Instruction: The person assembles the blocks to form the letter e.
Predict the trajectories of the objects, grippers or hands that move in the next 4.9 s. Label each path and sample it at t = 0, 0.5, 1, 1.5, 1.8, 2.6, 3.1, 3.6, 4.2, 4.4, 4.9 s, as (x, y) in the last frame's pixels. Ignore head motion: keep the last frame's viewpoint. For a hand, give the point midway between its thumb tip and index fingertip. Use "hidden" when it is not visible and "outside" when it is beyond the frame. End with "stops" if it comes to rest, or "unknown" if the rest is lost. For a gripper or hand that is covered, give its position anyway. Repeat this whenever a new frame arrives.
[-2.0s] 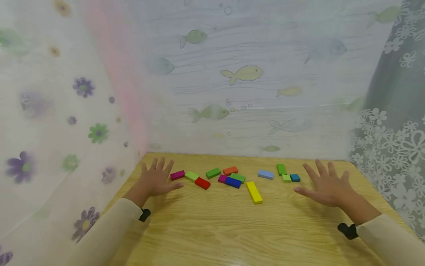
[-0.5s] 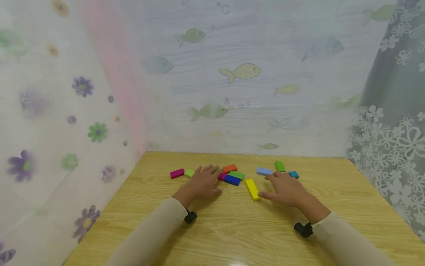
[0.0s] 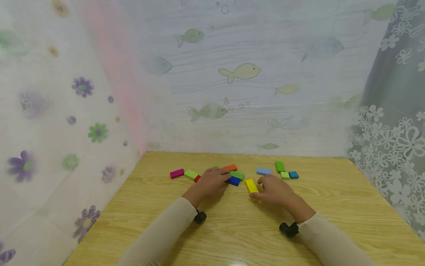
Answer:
dark blue block: (234, 181) (234, 181) (232, 187) (230, 189) (232, 194) (233, 200) stops
long yellow block: (252, 188) (252, 188) (252, 188) (255, 190) (256, 195) (256, 201) stops
left hand: (228, 182) (228, 185) (227, 189) (225, 192) (227, 196) (228, 201) stops
right hand: (252, 191) (252, 196) (255, 193) (257, 191) (259, 196) (259, 201) stops

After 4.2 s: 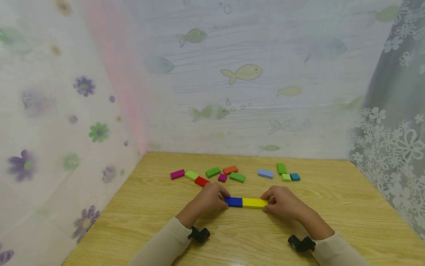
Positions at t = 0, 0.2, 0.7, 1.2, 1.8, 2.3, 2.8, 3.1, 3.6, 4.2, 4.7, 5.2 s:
green rectangular block: (281, 168) (281, 168) (281, 168) (281, 168) (281, 168) (281, 168) (280, 167) (281, 167) (278, 165) (274, 165) (273, 173) (272, 185)
right hand: (259, 204) (259, 204) (259, 205) (260, 199) (274, 169) (280, 165) (279, 170) (279, 172) (277, 166) (274, 167) (272, 176) (271, 189)

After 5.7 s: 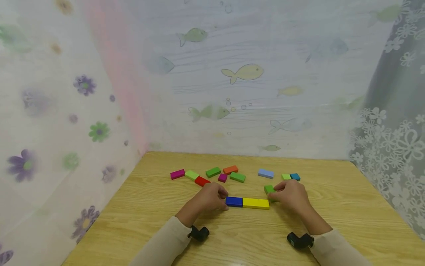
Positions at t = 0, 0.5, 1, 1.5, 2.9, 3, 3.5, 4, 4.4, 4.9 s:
right hand: (269, 194) (268, 195) (267, 195) (266, 195) (266, 193) (267, 192) (270, 181) (273, 174) (271, 174) (268, 174)

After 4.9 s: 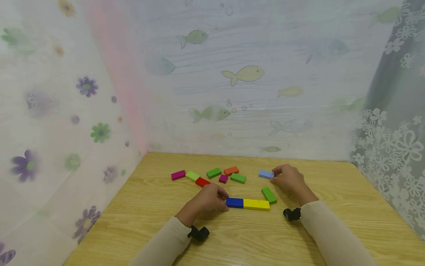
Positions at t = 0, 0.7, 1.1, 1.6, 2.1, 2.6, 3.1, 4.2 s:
light blue block: (266, 174) (266, 174) (264, 174) (261, 176) (258, 181) (256, 182) stops
right hand: (269, 175) (269, 176) (267, 177) (263, 180) (260, 183) (259, 184) stops

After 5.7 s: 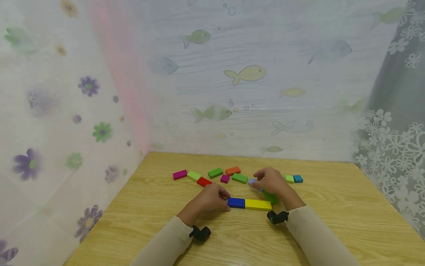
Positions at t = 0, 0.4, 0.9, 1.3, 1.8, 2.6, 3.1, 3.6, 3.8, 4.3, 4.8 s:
right hand: (249, 181) (243, 180) (242, 180) (241, 178) (241, 178) (242, 180) (242, 181) (243, 181) (243, 181) (252, 178) (263, 183)

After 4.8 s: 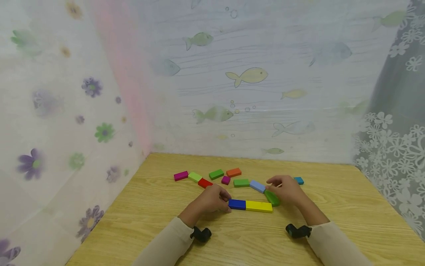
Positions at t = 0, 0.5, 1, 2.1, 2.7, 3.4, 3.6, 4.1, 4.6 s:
left hand: (230, 205) (230, 205) (230, 205) (233, 172) (233, 174) (232, 174) (233, 171) (230, 175) (229, 182)

